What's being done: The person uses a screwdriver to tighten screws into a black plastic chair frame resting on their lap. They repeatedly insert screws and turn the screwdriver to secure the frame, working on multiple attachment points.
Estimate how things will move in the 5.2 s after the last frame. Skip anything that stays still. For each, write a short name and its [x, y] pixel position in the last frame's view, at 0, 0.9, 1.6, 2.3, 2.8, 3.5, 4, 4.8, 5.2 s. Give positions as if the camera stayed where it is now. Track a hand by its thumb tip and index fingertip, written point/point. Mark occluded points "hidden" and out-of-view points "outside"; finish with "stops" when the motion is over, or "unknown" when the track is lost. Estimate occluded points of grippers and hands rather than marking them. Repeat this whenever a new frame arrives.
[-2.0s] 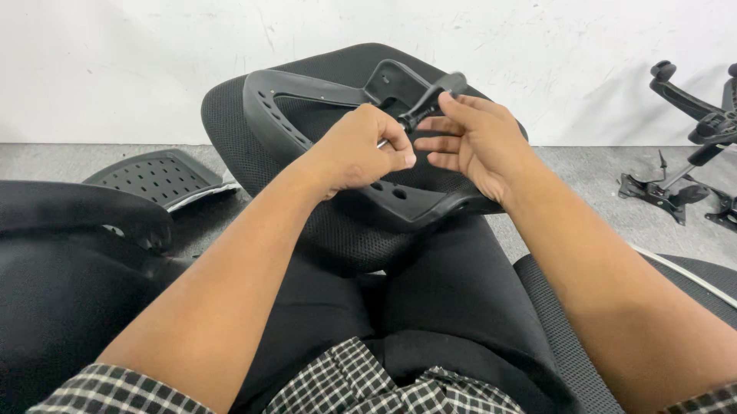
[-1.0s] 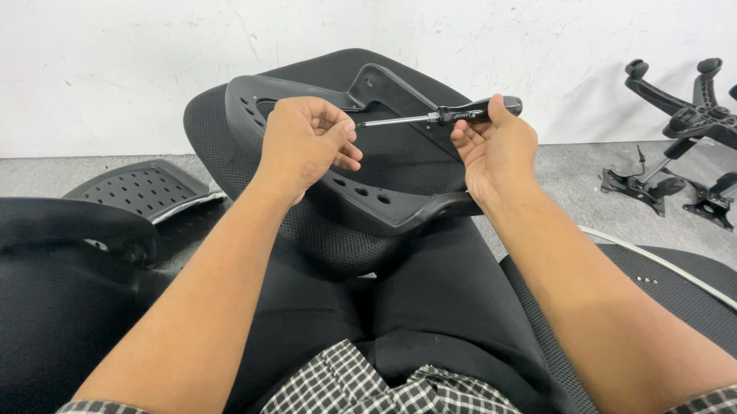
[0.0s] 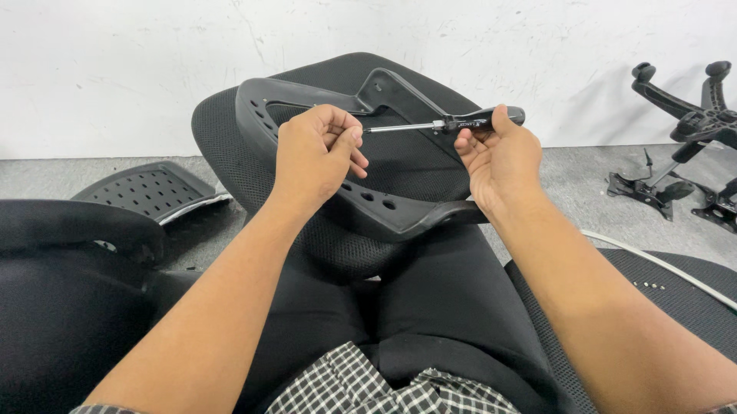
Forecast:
black-handled screwdriver: [454, 123] [444, 126] [447, 120] [437, 126] [418, 113] [407, 106] [410, 106] [395, 97] [388, 88]
small screw: hidden hidden [350, 120] [343, 150] [324, 141] [315, 145] [313, 149] [307, 154] [309, 155]
left hand: [357, 126]/[359, 132] [347, 122]/[352, 130] [336, 106]/[334, 104] [291, 127]/[291, 142] [296, 142]/[295, 141] [302, 143]/[291, 141] [287, 144]/[289, 143] stops
right hand: [506, 106]/[485, 118] [492, 103]/[471, 120] [494, 104]/[472, 117] [477, 100]/[467, 116] [451, 84]/[452, 96] [436, 76]/[442, 85] [441, 74]/[447, 79] [414, 66]/[426, 61] [398, 61]/[436, 15]

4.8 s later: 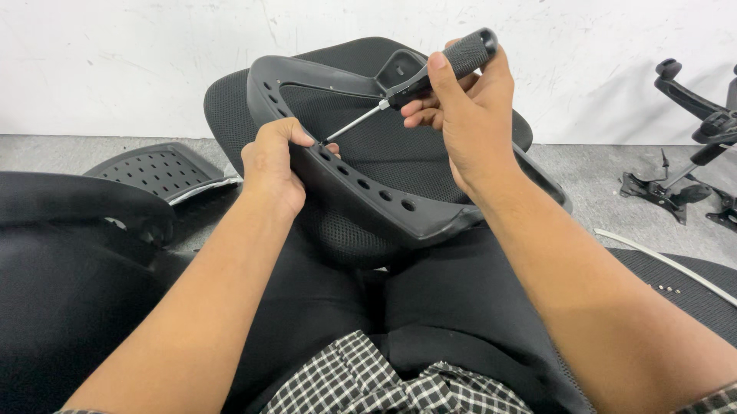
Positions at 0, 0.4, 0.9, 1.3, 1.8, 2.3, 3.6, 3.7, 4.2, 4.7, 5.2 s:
black-handled screwdriver: [415, 87] [407, 78] [397, 63] [400, 67] [400, 74] [400, 70] [391, 80] [390, 79] [380, 77] [366, 72] [370, 73]
left hand: [302, 137]/[303, 135] [304, 137]/[305, 137] [306, 137]/[306, 138] [307, 138]/[307, 140] [306, 137]/[307, 141] [308, 109]/[309, 132] [310, 129]/[309, 144] stops
right hand: [437, 55]/[448, 50] [420, 50]/[461, 2] [424, 32]/outside [448, 15]/outside [442, 18]/outside [448, 16]/outside [415, 22]/[404, 37] [410, 25]/[407, 44] [403, 29]/[391, 47] [381, 19]/[376, 37] [386, 15]/[385, 35]

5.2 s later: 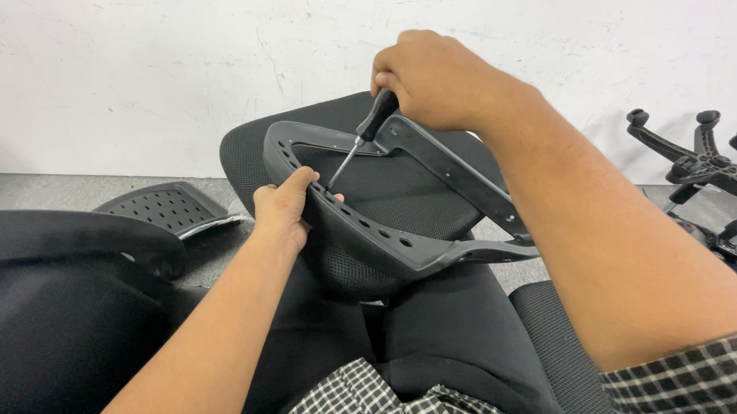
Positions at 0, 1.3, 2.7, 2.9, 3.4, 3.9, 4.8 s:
black-handled screwdriver: [370, 124] [371, 123] [376, 126] [401, 133] [438, 192] [448, 187] [483, 186]
left hand: [314, 173]/[311, 183] [303, 156]/[318, 175] [305, 159]/[315, 175] [303, 159]/[315, 175] [299, 174]/[306, 176] [252, 155]/[250, 162] [358, 164]/[290, 137]
right hand: [384, 77]/[383, 92] [392, 78]/[394, 89] [388, 73]/[400, 87] [425, 83]/[427, 102] [480, 164]/[465, 179] [492, 164]/[478, 175] [545, 188]/[537, 188]

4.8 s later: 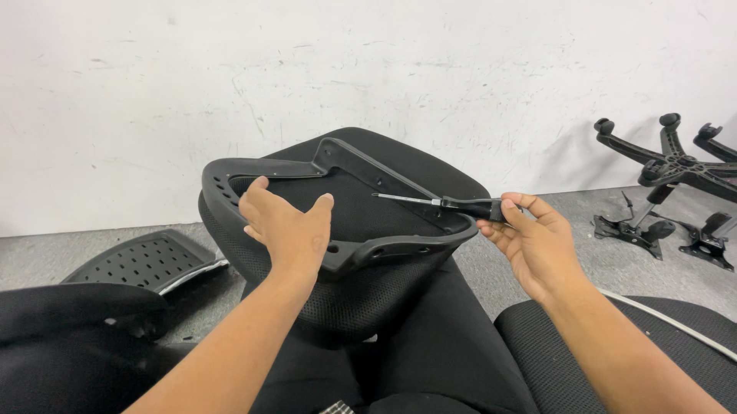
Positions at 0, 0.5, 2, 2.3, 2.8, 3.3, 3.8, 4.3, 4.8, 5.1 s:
black-handled screwdriver: [451, 205] [481, 223] [521, 296] stops
left hand: [328, 196]/[259, 177] [437, 231]/[432, 236] [514, 316]/[513, 326] [504, 317]/[505, 328] stops
right hand: [508, 201]/[502, 201] [524, 227]/[527, 213] [576, 311]/[567, 311] [567, 332]/[567, 319] [561, 325]/[563, 321] [563, 322]/[570, 318] [562, 322]/[571, 318] [563, 316]/[562, 312] [562, 314]/[560, 311] [563, 314]/[568, 317]

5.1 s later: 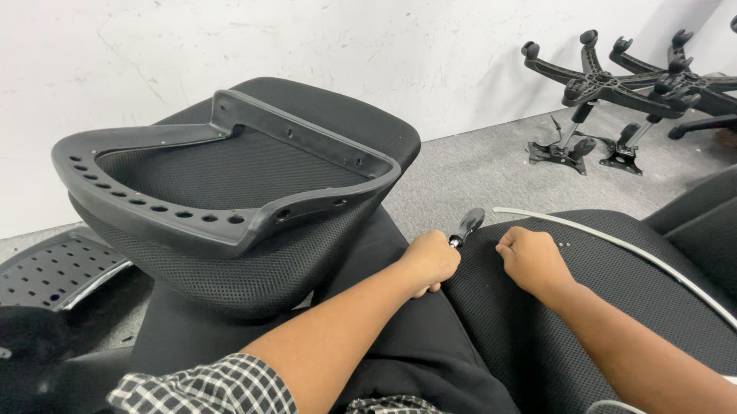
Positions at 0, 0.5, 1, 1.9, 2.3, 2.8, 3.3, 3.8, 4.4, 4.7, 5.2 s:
black-handled screwdriver: [461, 233] [461, 233] [461, 232] [464, 232] [463, 232] [463, 232] [463, 232] [460, 228] [447, 184] [414, 170] [331, 149]
left hand: [449, 258]/[447, 267] [447, 257]/[447, 270] [448, 256]/[447, 269] [448, 259]/[449, 269] [447, 259]/[449, 268] [448, 260]/[449, 269] [447, 260]/[448, 269] [457, 244]/[447, 235] [458, 195]/[454, 219] [431, 186]/[421, 200] [361, 172]/[355, 182]
right hand: [501, 244]/[506, 246] [496, 247]/[504, 250] [499, 249]/[510, 248] [498, 243]/[507, 246] [502, 248]/[511, 244] [505, 247]/[506, 245] [503, 245]/[507, 246] [499, 240]/[495, 245] [457, 205]/[459, 196] [435, 188]/[439, 175] [369, 171]/[378, 161]

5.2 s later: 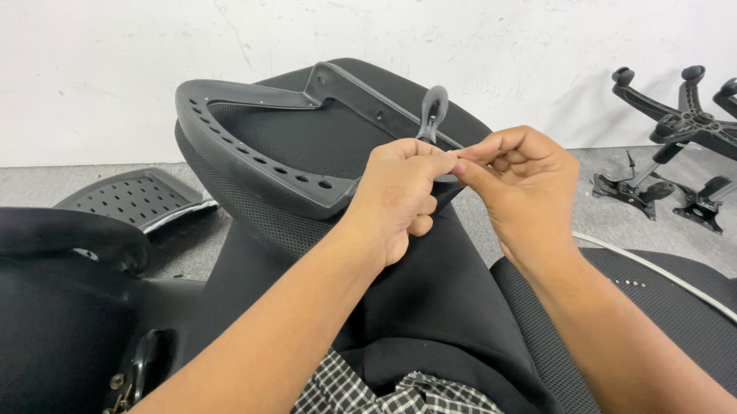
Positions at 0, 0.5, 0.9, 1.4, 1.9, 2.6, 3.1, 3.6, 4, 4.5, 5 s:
black-handled screwdriver: [428, 132] [389, 130] [394, 148] [412, 156] [425, 141] [418, 141] [419, 141] [418, 141] [415, 145] [414, 142] [416, 137]
small screw: [454, 155] [420, 167] [390, 164] [354, 160] [321, 157] [312, 154] [314, 152] [314, 153] [311, 156] [308, 154] [318, 157]
left hand: [452, 160]/[443, 169] [413, 166]/[409, 172] [392, 185]/[373, 190] [379, 169]/[367, 199] [308, 153]/[312, 156] [301, 152]/[312, 153] [304, 152]/[314, 155] [304, 153]/[314, 157] [304, 154]/[313, 159] [293, 144]/[302, 156] [247, 158]/[242, 183]
right hand: [460, 161]/[473, 152] [425, 167]/[432, 145] [436, 135]/[441, 122] [436, 132]/[434, 140] [465, 126]/[456, 134] [458, 129]/[452, 135] [458, 129]/[451, 136] [455, 127]/[456, 133] [446, 130]/[459, 130] [451, 128]/[453, 132] [444, 124]/[457, 126]

